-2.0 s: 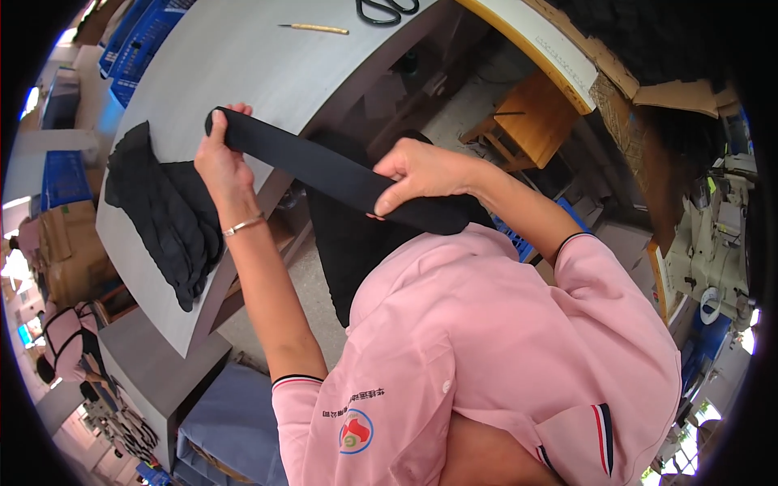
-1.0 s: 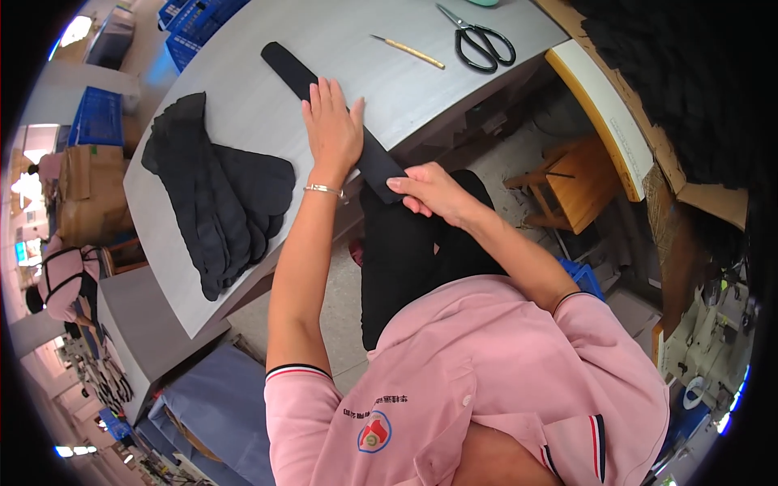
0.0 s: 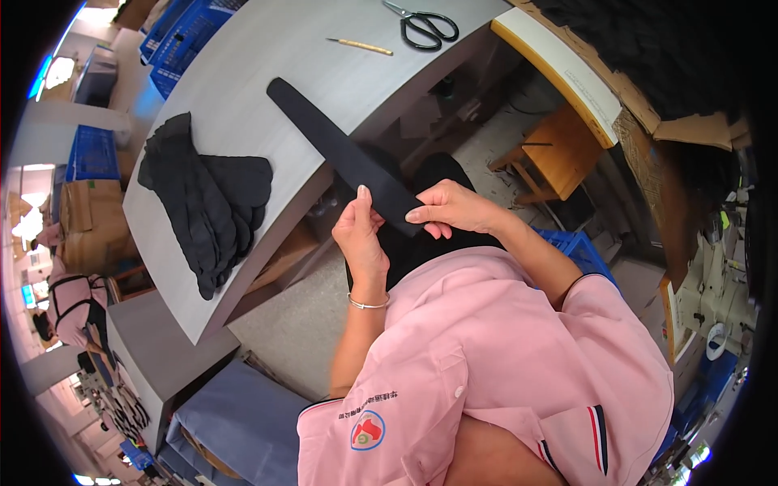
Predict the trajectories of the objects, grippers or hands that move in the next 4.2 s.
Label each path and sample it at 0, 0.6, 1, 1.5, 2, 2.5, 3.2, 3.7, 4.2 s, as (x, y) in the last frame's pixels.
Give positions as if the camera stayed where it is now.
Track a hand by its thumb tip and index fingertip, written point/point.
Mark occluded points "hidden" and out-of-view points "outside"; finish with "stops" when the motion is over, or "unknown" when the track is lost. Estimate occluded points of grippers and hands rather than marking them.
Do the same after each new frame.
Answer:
black padded strap: (344, 156) (511, 109) (596, 269) hidden hidden hidden hidden hidden hidden
bunch of black fabric sleeves: (191, 204) (191, 204) (190, 202) (191, 196) (211, 175) (230, 142) stops
left hand: (371, 193)/(377, 201) (401, 188)/(392, 173) (194, 206)/(173, 213) (195, 192)/(186, 203) (226, 174)/(198, 173) (246, 145)/(212, 154) unknown
right hand: (411, 215)/(429, 227) (519, 179)/(511, 162) (561, 296)/(561, 288) (541, 254)/(541, 244) (525, 248)/(522, 234) (526, 174)/(525, 160) unknown

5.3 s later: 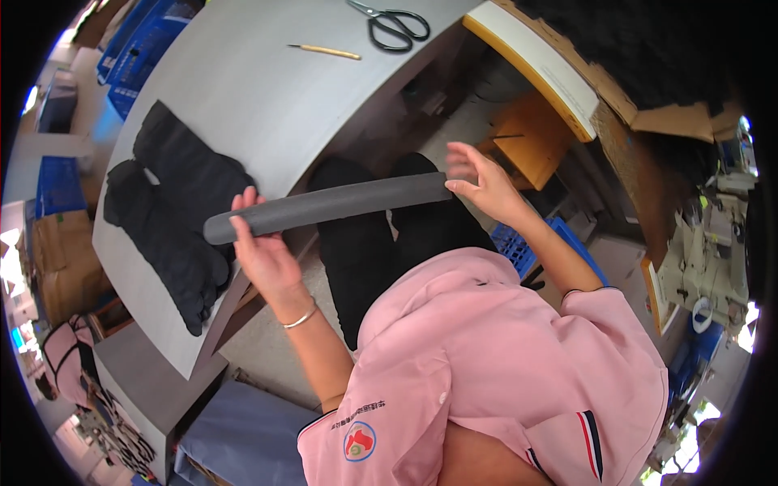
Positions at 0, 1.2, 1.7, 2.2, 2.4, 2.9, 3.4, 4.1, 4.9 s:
grey foam strip: (328, 204) (409, 196) (385, 182) (365, 184) (362, 188) (445, 194) (430, 168) (377, 214) (371, 210)
black fabric sleeve: hidden (191, 164) (266, 130) (266, 136) (265, 136) (268, 136) stops
left hand: (232, 220)/(241, 195) (228, 182)/(228, 182) (312, 172)/(318, 167) (326, 196)/(319, 181) (324, 200)/(318, 186) (322, 197)/(319, 186) (327, 196)/(332, 194) (339, 195)/(343, 197) (340, 202)/(342, 199)
right hand: (447, 190)/(442, 154) (400, 196)/(390, 181) (364, 178)/(358, 152) (338, 188)/(331, 164) (336, 193)/(330, 172) (334, 190)/(337, 175) (339, 196)/(348, 174) (350, 209)/(357, 201) (354, 210)/(362, 201)

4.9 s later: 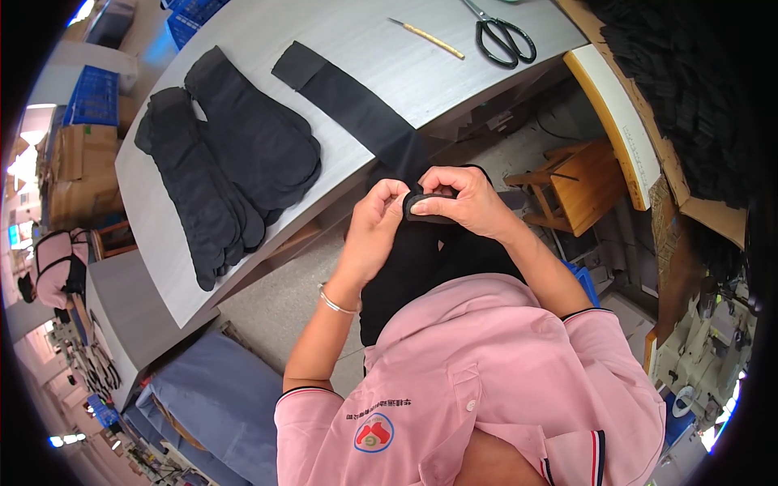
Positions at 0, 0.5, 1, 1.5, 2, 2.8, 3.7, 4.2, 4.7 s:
grey foam strip: (434, 215) (496, 205) (508, 199) (513, 212) (510, 197) (508, 199) (509, 201) (515, 217) (512, 212)
left hand: (405, 197)/(407, 195) (399, 192)/(396, 192) (410, 196)/(408, 194) (451, 216)/(445, 213) (409, 201)/(413, 197) (420, 205)/(415, 205) (419, 199)/(413, 193) (427, 190)/(420, 189) (428, 188)/(426, 189)
right hand: (417, 211)/(428, 203) (416, 203)/(427, 196) (423, 199)/(430, 190) (427, 180)/(442, 174) (427, 207)/(440, 195) (434, 209)/(443, 198) (433, 200)/(441, 189) (437, 181)/(440, 171) (438, 169)/(439, 157)

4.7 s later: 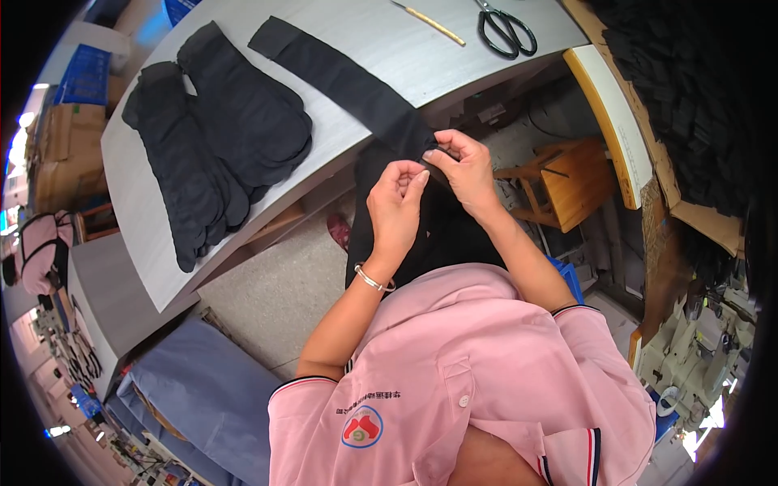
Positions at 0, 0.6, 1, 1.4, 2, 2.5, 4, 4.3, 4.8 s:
grey foam strip: (504, 200) (445, 181) (465, 192) (470, 194) (453, 198) (446, 191) (468, 207) (440, 184) (426, 180)
black fabric sleeve: (345, 85) (344, 91) (347, 86) (351, 87) (358, 80) (376, 70) (359, 80) stops
left hand: (420, 171)/(418, 173) (416, 164)/(408, 169) (408, 137)/(428, 137) (423, 140)/(439, 138) (440, 147)/(448, 148) (405, 142)/(443, 146) (404, 134)/(432, 133) (413, 132)/(429, 129) (395, 132)/(425, 135)
right hand: (430, 153)/(433, 142) (425, 148)/(429, 139) (433, 159)/(435, 147) (438, 164)/(439, 155) (436, 153)/(443, 138) (433, 149)/(435, 147) (424, 143)/(430, 132) (418, 139)/(432, 139) (423, 154)/(432, 132)

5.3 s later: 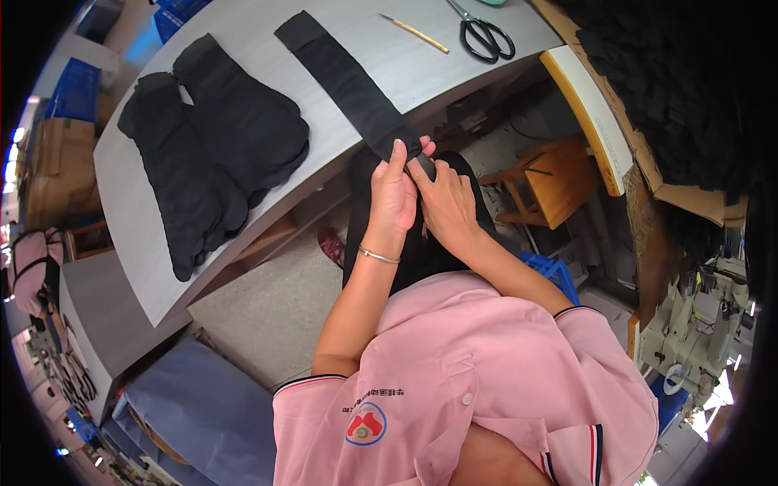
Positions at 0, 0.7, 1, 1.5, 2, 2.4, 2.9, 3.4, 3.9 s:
grey foam strip: (429, 170) (466, 203) (467, 204) (466, 207) (447, 188) (455, 193) (459, 197) (477, 196) (469, 210)
black fabric sleeve: (351, 87) (342, 96) (347, 102) (351, 106) (352, 100) (344, 112) (355, 104) (346, 105) (349, 119)
left hand: (398, 141)/(416, 140) (401, 135)/(418, 137) (403, 139)/(420, 140) (401, 136)/(414, 137) (395, 136)/(414, 140) (395, 138)/(412, 138) (391, 134)/(410, 137) (387, 134)/(411, 133) (380, 134)/(398, 135)
right hand: (426, 194)/(413, 161) (418, 168)/(415, 159) (440, 190)/(419, 161) (435, 195)/(422, 175) (441, 204)/(418, 169) (434, 191)/(417, 169) (425, 191)/(419, 174) (415, 167)/(411, 158) (430, 192)/(413, 164)

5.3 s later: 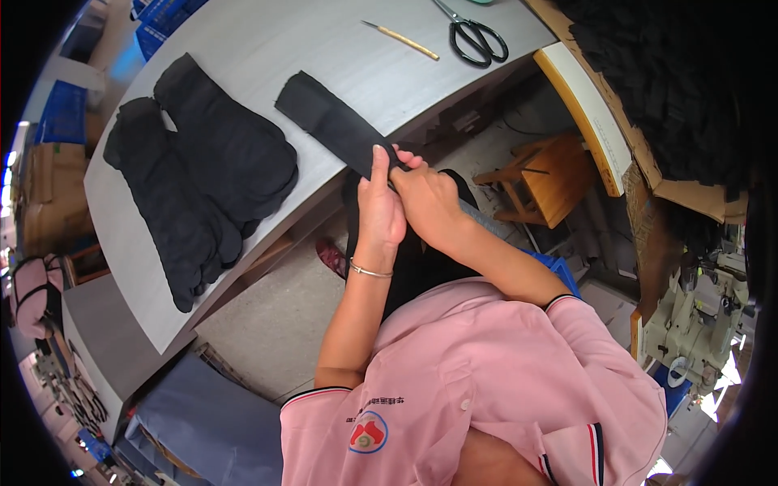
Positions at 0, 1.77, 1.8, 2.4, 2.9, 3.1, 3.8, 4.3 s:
grey foam strip: (456, 204) (407, 177) (407, 176) (395, 170) (380, 160) (379, 163) (379, 168) (380, 158)
black fabric sleeve: (338, 125) (343, 128) (345, 133) (352, 132) (349, 125) (346, 135) (357, 137) (363, 128)
left hand: (375, 149)/(396, 150) (386, 148)/(404, 150) (384, 147)/(402, 149) (386, 150)/(403, 153) (386, 153)/(405, 154) (369, 150)/(402, 148) (391, 157)/(407, 156) (403, 173)/(417, 174)
right hand: (405, 190)/(405, 184) (417, 197)/(399, 165) (424, 204)/(405, 173) (420, 206)/(408, 181) (409, 199)/(390, 163) (417, 218)/(400, 174) (393, 98)/(393, 101) (326, 77)/(331, 82)

